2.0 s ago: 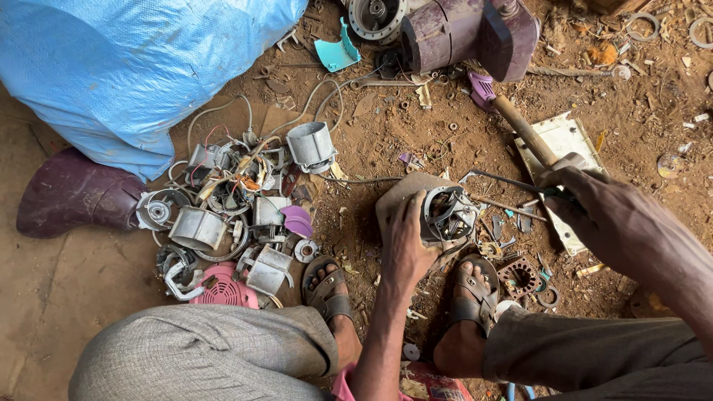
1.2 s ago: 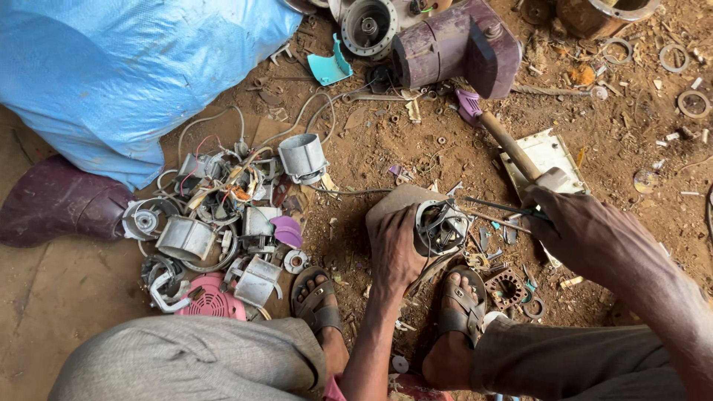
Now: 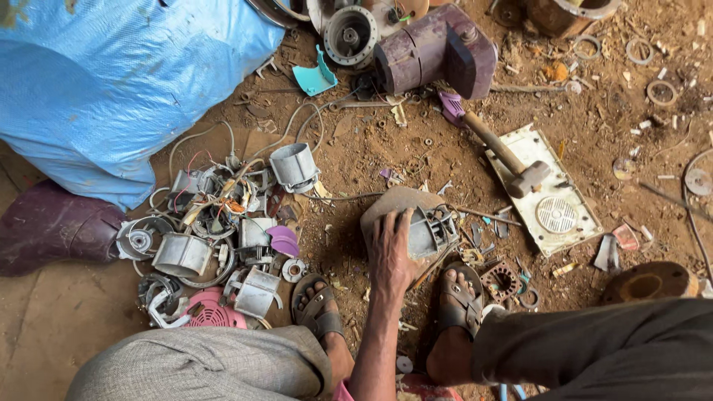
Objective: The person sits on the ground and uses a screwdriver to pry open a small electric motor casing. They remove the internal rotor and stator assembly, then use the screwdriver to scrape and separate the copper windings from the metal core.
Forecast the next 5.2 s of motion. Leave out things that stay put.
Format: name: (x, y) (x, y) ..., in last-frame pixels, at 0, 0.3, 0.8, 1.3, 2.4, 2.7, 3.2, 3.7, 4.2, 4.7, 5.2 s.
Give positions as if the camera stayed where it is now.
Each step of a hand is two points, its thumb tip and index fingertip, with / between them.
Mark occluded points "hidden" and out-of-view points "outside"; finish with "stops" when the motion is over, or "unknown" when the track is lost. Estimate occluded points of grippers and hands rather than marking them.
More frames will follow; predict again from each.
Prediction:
grey metal motor casing: (420, 235) (417, 234) (418, 233) (418, 234) (414, 231) (415, 232) (418, 227) (420, 226) (421, 222) (430, 225) (426, 220)
motor stator with orange core and wires: (443, 227) (439, 225) (442, 222) (441, 224) (437, 217) (440, 216) (441, 210) (445, 207) (444, 206) (444, 201) (443, 196)
wooden-handled hammer: (507, 156) (507, 156) (507, 156) (507, 156) (507, 156) (507, 156) (517, 135) (534, 123) (499, 191) (411, 221) (443, 229)
green-handled screwdriver: hidden hidden (455, 202) (442, 206) (572, 254) (567, 256) (532, 245) stops
left hand: (422, 263)/(408, 208) (419, 262)/(405, 208) (422, 257)/(408, 207) (424, 258)/(409, 209) (430, 253)/(397, 208) (433, 255)/(398, 207) (433, 245)/(402, 202) (436, 247)/(401, 200) (434, 236)/(398, 199) (438, 240)/(408, 206) (439, 244)/(403, 210)
right hand: (547, 225)/(546, 204) (499, 231)/(500, 203) (437, 231)/(433, 201) (449, 231)/(439, 206) (560, 250)/(561, 250) (558, 247)/(561, 253) (526, 170)/(537, 161) (535, 154)/(540, 145) (522, 211)/(524, 213) (490, 246)/(482, 210) (489, 251)/(506, 240)

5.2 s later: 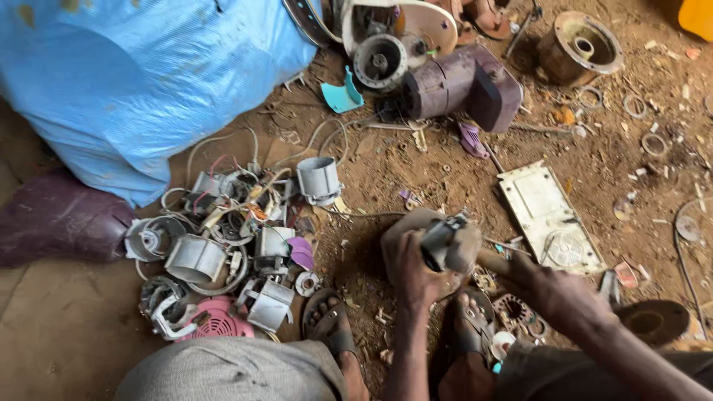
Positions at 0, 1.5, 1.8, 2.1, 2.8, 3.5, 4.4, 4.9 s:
grey metal motor casing: (438, 247) (419, 263) (411, 259) (412, 260) (325, 244) (341, 231) (226, 275) (226, 275)
motor stator with orange core and wires: (456, 225) (448, 245) (440, 238) (440, 239) (506, 225) (535, 242) (448, 250) (424, 248)
copper-wound rotor: hidden hidden hidden hidden (464, 232) (475, 197) stops
wooden-handled hammer: (492, 262) (532, 238) (532, 225) (520, 236) (530, 240) stops
left hand: (449, 272)/(415, 236) (425, 286)/(401, 239) (418, 287)/(396, 235) (410, 288)/(391, 237) (352, 262)/(304, 230) (307, 239)/(349, 223) (394, 242)/(397, 238) (334, 237)/(356, 234)
right hand: (505, 282)/(519, 272) (546, 255)/(560, 261) (529, 236)/(517, 215) (509, 249)/(492, 218) (528, 224)/(530, 213) (539, 244)/(560, 235) (480, 259)/(464, 227) (457, 256)/(459, 225)

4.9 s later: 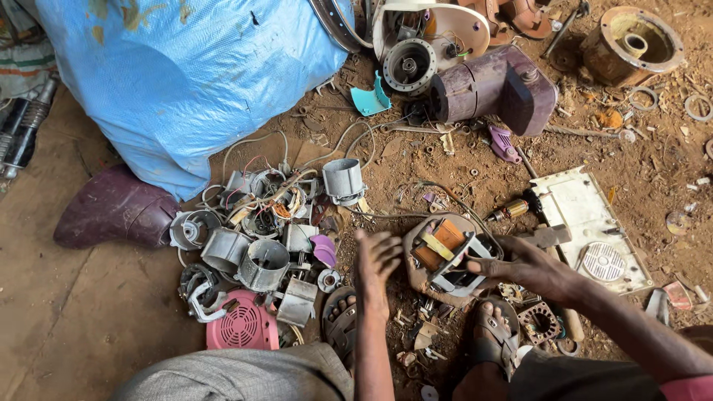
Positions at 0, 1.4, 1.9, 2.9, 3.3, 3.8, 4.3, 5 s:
motor stator with orange core and wires: (451, 255) (426, 263) (424, 267) (423, 278) (431, 286) (435, 288) (427, 272) (402, 263)
left hand: (361, 237)/(384, 236) (405, 251)/(407, 231) (386, 260)/(401, 225) (378, 280)/(407, 231) (426, 328)/(416, 246) (460, 334)/(437, 256) (443, 294)/(422, 235) (357, 279)/(375, 225)
right hand: (483, 265)/(490, 234) (461, 298)/(453, 224) (443, 322)/(440, 233) (435, 330)/(440, 250) (440, 326)/(449, 253) (442, 320)/(448, 254) (444, 314)/(442, 235) (445, 315)/(445, 239)

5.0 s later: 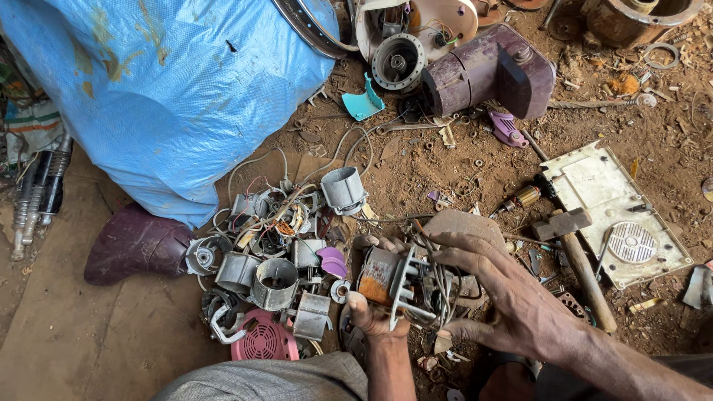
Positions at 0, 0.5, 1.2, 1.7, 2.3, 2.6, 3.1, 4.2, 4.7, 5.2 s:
motor stator with orange core and wires: (399, 283) (402, 275) (441, 238) (466, 234) (503, 239) (489, 249) (450, 299) (423, 283) (418, 282) (416, 283)
left hand: (352, 305)/(370, 242) (345, 287)/(380, 232) (397, 238)/(412, 219) (436, 243)/(434, 213) (476, 250)/(476, 209) (432, 249)/(452, 245) (400, 272)/(449, 260) (391, 280)/(418, 258) (383, 279)/(420, 258) (377, 280)/(420, 256)
right hand: (447, 336)/(441, 254) (444, 327)/(445, 241) (482, 242)/(496, 201) (508, 213)/(490, 219) (523, 197)/(492, 224) (511, 203)/(492, 214) (448, 284)/(437, 245) (468, 267)/(455, 254) (465, 313)/(461, 236) (462, 330)/(460, 239)

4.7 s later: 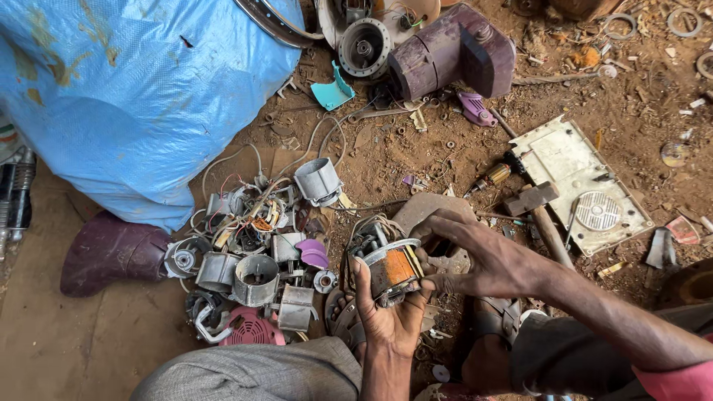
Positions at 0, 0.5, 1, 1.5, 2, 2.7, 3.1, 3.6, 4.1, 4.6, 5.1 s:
motor stator with orange core and wires: (390, 266) (388, 266) (382, 275) (368, 272) (371, 274) (371, 278) (374, 280) (397, 281) (382, 279) (383, 277) (370, 260)
green-handled screwdriver: (568, 236) (568, 236) (568, 236) (568, 236) (582, 204) (466, 322) (484, 337) (489, 323) (495, 328) (495, 333) (483, 310)
left hand: (354, 265)/(392, 242) (348, 267)/(391, 240) (338, 285)/(390, 240) (330, 279)/(376, 233) (323, 283)/(373, 236) (326, 299)/(381, 251) (331, 303)/(388, 261) (365, 296)/(394, 240) (334, 293)/(385, 248) (336, 293)/(392, 247) (337, 263)/(371, 236)
right hand: (439, 292)/(433, 217) (435, 309)/(431, 220) (524, 222)/(513, 200) (579, 223)/(578, 227) (570, 189)/(582, 180) (469, 307)/(433, 282) (448, 314)/(441, 267) (463, 267)/(422, 254) (467, 313)/(435, 252) (481, 319)/(470, 269) (483, 301)/(460, 276)

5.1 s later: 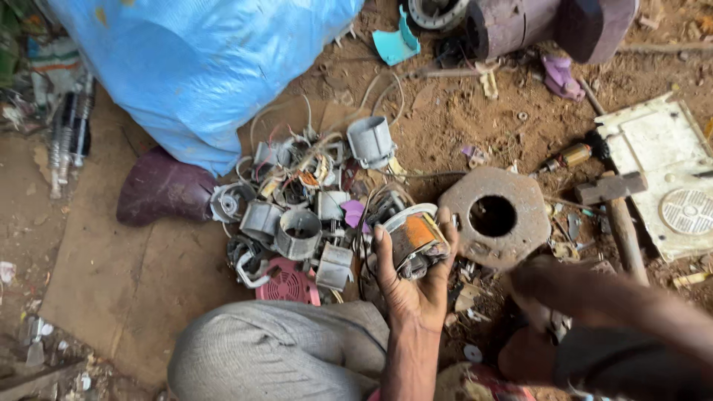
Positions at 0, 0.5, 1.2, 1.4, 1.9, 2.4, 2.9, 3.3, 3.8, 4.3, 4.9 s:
motor stator with orange core and wires: (408, 236) (369, 234) stops
green-handled screwdriver: (529, 312) (475, 286) (469, 298) (467, 298) (470, 301) (473, 299) (476, 297) (477, 300) (477, 301) (473, 297) (469, 268)
left hand: (372, 236)/(411, 211) (339, 233)/(365, 211) (337, 232)/(359, 212) (337, 234)/(358, 212) (341, 232)/(360, 212) (344, 231)/(360, 211) (344, 232)/(361, 212) (344, 233)/(361, 212) (347, 232)/(364, 213) (360, 233)/(363, 211) (357, 232)/(359, 214)
right hand: (526, 295)/(504, 265) (512, 310)/(481, 275) (482, 287)/(462, 279) (484, 286)/(459, 286) (482, 288)/(463, 284) (508, 347)/(474, 288) (515, 335)/(480, 289) (506, 312)/(485, 288) (500, 302)/(483, 292) (487, 294)/(464, 301) (487, 291)/(474, 244)

